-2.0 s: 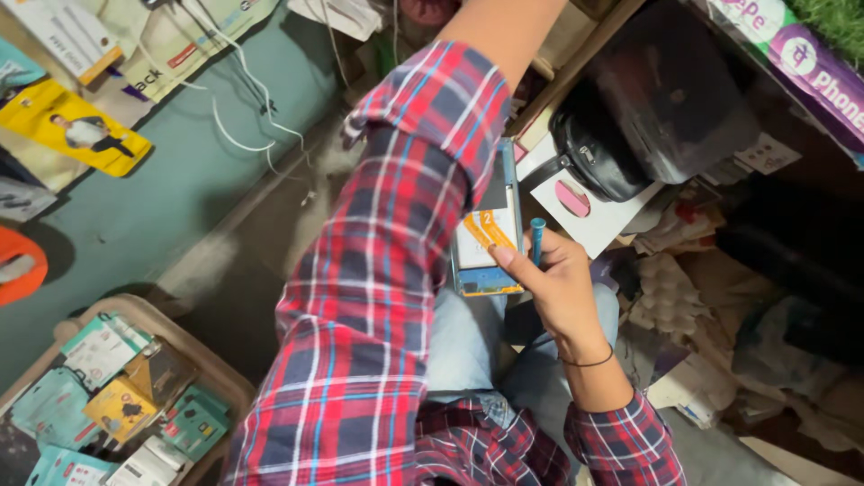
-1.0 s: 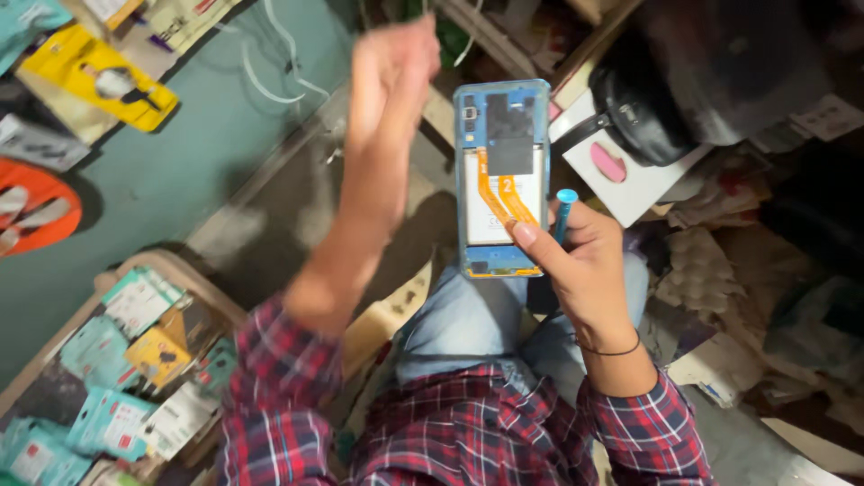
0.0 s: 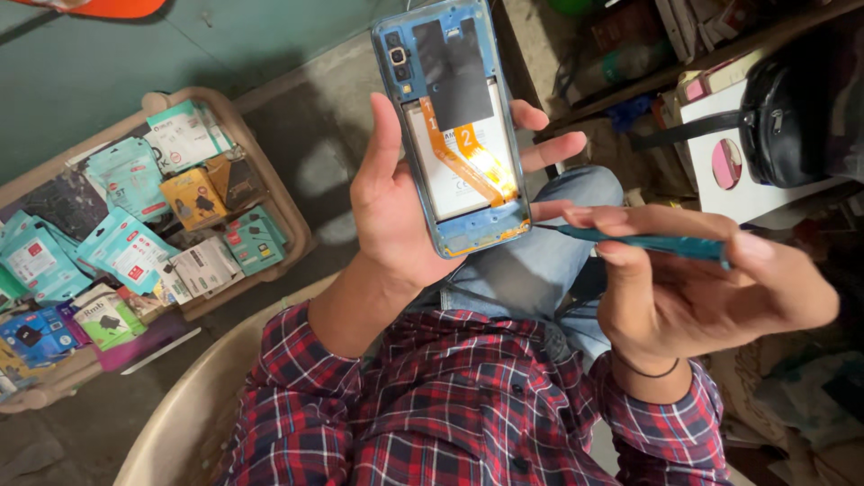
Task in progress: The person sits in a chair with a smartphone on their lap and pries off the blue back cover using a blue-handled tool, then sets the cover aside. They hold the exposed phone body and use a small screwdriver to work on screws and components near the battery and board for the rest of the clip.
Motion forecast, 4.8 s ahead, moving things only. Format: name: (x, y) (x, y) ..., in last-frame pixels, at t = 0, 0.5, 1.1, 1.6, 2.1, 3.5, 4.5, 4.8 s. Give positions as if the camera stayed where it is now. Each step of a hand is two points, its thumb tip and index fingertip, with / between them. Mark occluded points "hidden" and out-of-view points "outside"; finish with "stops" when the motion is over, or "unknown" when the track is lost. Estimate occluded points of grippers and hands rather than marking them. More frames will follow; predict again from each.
blue smartphone with exposed back: (452, 131) (461, 127) (475, 121) (479, 100) (490, 97) (512, 81) (508, 74) (514, 79)
small blue screwdriver: (641, 243) (606, 233) (612, 216) (645, 174) (651, 166) (686, 138) (606, 161) (594, 160)
left hand: (367, 94)/(507, 85) (380, 91)/(509, 97) (394, 82)/(519, 80) (387, 56)/(524, 64) (404, 54)/(535, 60) (426, 37)/(562, 41) (426, 37)/(558, 34) (433, 38)/(566, 41)
right hand: (620, 229)/(742, 232) (569, 233)/(677, 218) (585, 219)/(685, 186) (584, 199)/(730, 128) (586, 200)/(720, 126) (652, 151)/(792, 101) (585, 180)/(658, 108) (592, 179)/(659, 140)

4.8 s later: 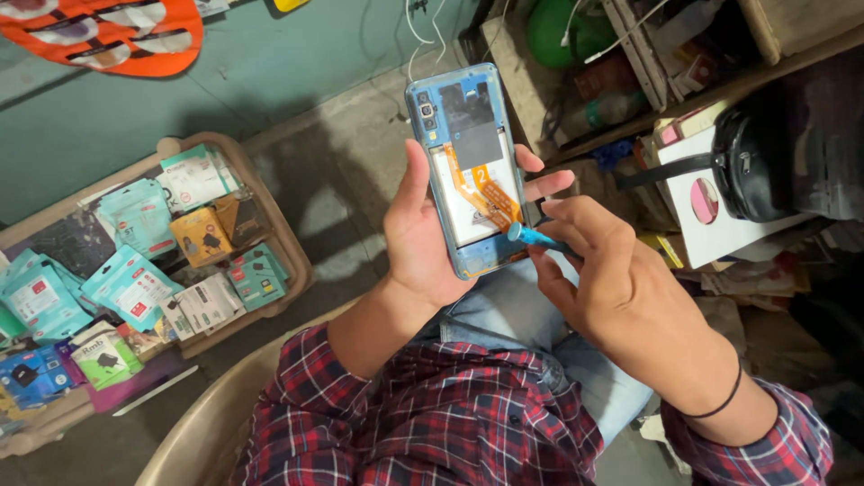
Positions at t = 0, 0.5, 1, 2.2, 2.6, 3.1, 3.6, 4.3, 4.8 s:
blue smartphone with exposed back: (467, 171) (490, 140) (508, 108) (566, 221) (571, 256) (571, 263) (567, 263) (575, 262) (582, 259)
small blue screwdriver: (540, 239) (585, 207) hidden (630, 230) (607, 245) (613, 250) (613, 251) (615, 251) (620, 249)
left hand: (397, 140)/(508, 143) (419, 112)/(531, 115) (448, 77)/(547, 72) (530, 237)/(535, 180) (547, 241)/(556, 228) (550, 237)/(559, 223) (544, 231)/(552, 228) (552, 237)/(563, 227) (555, 257)/(573, 216)
right hand: (541, 253)/(589, 226) (582, 239)/(632, 177) unknown

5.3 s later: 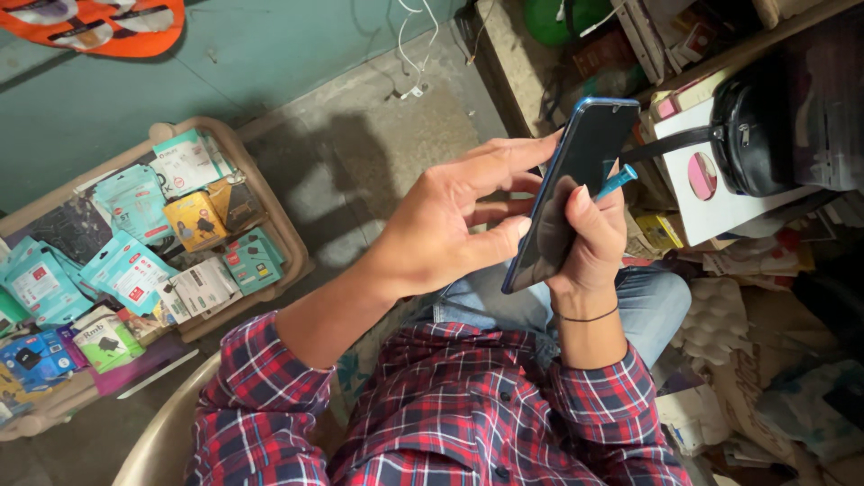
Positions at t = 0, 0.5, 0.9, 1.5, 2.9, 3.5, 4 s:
blue smartphone with exposed back: (567, 193) (585, 184) (594, 181) (510, 260) (522, 278) (475, 238) (481, 240)
small blue screwdriver: (613, 185) (629, 179) (639, 180) (523, 331) (575, 304) (525, 192) (528, 188)
left hand: (518, 231)/(556, 139) (512, 261)/(562, 138) (501, 271)/(563, 129) (497, 200)/(539, 238) (533, 266)/(571, 214) (479, 213)/(530, 182) (482, 214)/(543, 195)
right hand: (579, 195)/(578, 142) (597, 186)/(583, 142) (602, 188)/(604, 143) (517, 267)/(502, 278) (621, 254)/(579, 226) (586, 203)/(537, 149) (588, 192)/(533, 146)

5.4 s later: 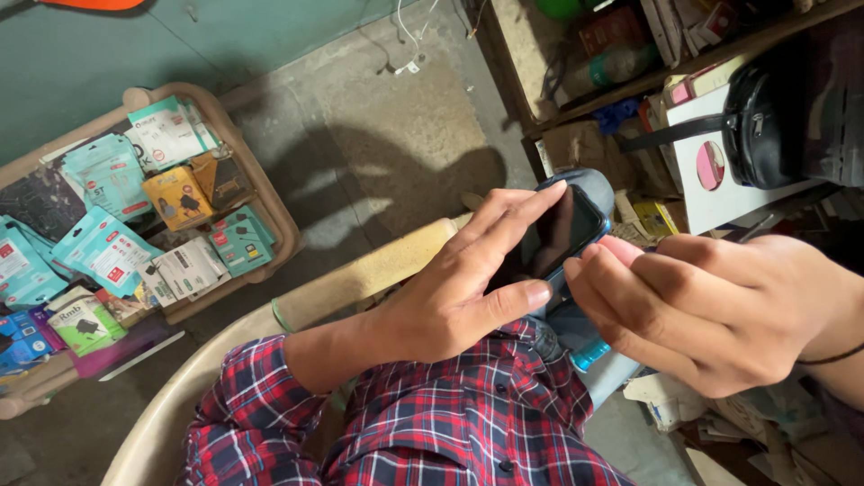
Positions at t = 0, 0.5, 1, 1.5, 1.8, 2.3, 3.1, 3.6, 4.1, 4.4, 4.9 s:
blue smartphone with exposed back: (547, 246) (541, 250) (509, 280) (512, 286) (509, 290) (512, 284) (514, 296) (510, 293) (510, 289) (508, 280) (502, 273)
small blue screwdriver: (591, 352) (592, 319) (598, 264) (618, 264) (625, 245) (644, 199) (617, 189) (631, 193) (609, 187) (607, 186) (610, 174)
left hand: (541, 294)/(552, 192) (540, 287)/(553, 191) (526, 273)/(563, 207) (516, 279)/(563, 220) (513, 282)/(563, 225) (514, 274)/(566, 224) (498, 276)/(562, 229) (493, 280)/(557, 237) (488, 272)/(560, 233) (472, 261)/(553, 236) (465, 254)/(549, 234)
right hand: (619, 277)/(585, 255) (641, 274)/(596, 233) (617, 251)/(595, 214) (626, 263)/(599, 208) (635, 253)/(603, 204) (598, 228)/(612, 192) (572, 232)/(585, 198) (576, 235)/(586, 200) (571, 237)/(585, 199) (574, 239)/(588, 195) (567, 233)/(609, 196)

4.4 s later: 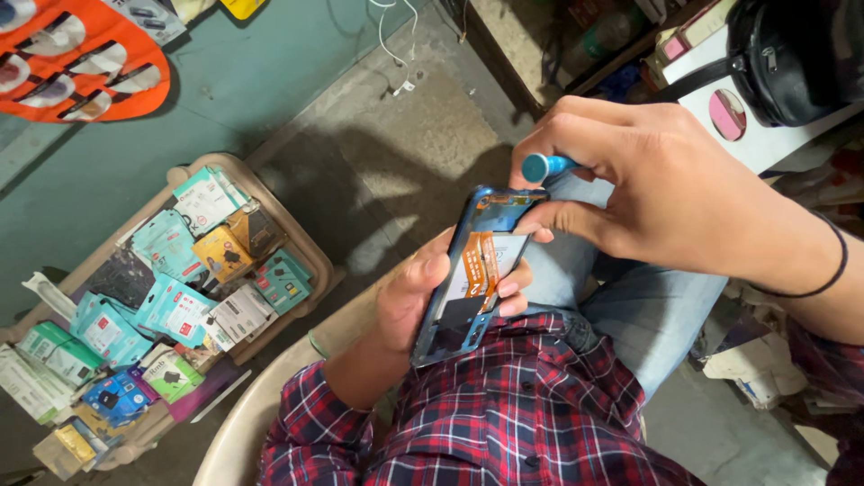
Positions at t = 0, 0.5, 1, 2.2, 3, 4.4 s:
blue smartphone with exposed back: (475, 274) (473, 268) (469, 260) (431, 204) (415, 198) (411, 189)
small blue screwdriver: (551, 166) (559, 152) (582, 135) (516, 84) (505, 108) (503, 151)
left hand: (430, 263)/(522, 223) (424, 258)/(518, 222) (415, 260)/(505, 215) (368, 198)/(454, 140) (353, 197)/(427, 154) (341, 186)/(429, 137)
right hand: (532, 223)/(533, 179) (531, 218)/(563, 173) (516, 202)/(538, 181) (448, 143)/(464, 125) (438, 161)/(459, 147) (448, 177)/(470, 180)

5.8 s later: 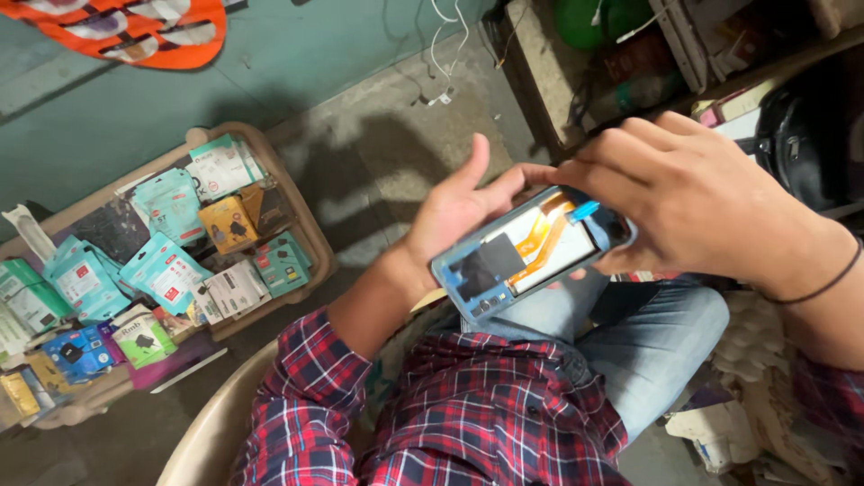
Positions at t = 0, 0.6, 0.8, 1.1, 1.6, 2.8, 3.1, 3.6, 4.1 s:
blue smartphone with exposed back: (532, 248) (531, 191) (534, 210) (538, 259) (529, 270) (535, 268) (540, 269) (540, 274) (533, 261)
small blue screwdriver: (585, 211) (603, 219) (666, 235) (580, 214) (552, 249) (568, 235) (577, 221) (578, 210) (607, 133)
left hand: (472, 139)/(565, 184) (512, 232)/(539, 127) (503, 230)/(560, 164) (518, 251)/(580, 229) (521, 234)/(577, 251) (530, 244)/(574, 267) (523, 238)/(577, 278) (514, 254)/(583, 269) (498, 242)/(580, 258)
right hand: (604, 265)/(566, 170) (540, 274)/(594, 195) (584, 234)/(612, 177) (616, 213)/(565, 182) (603, 242)/(572, 204) (622, 216)/(595, 188) (627, 227)/(587, 189) (617, 236)/(593, 185) (585, 221)/(592, 158)

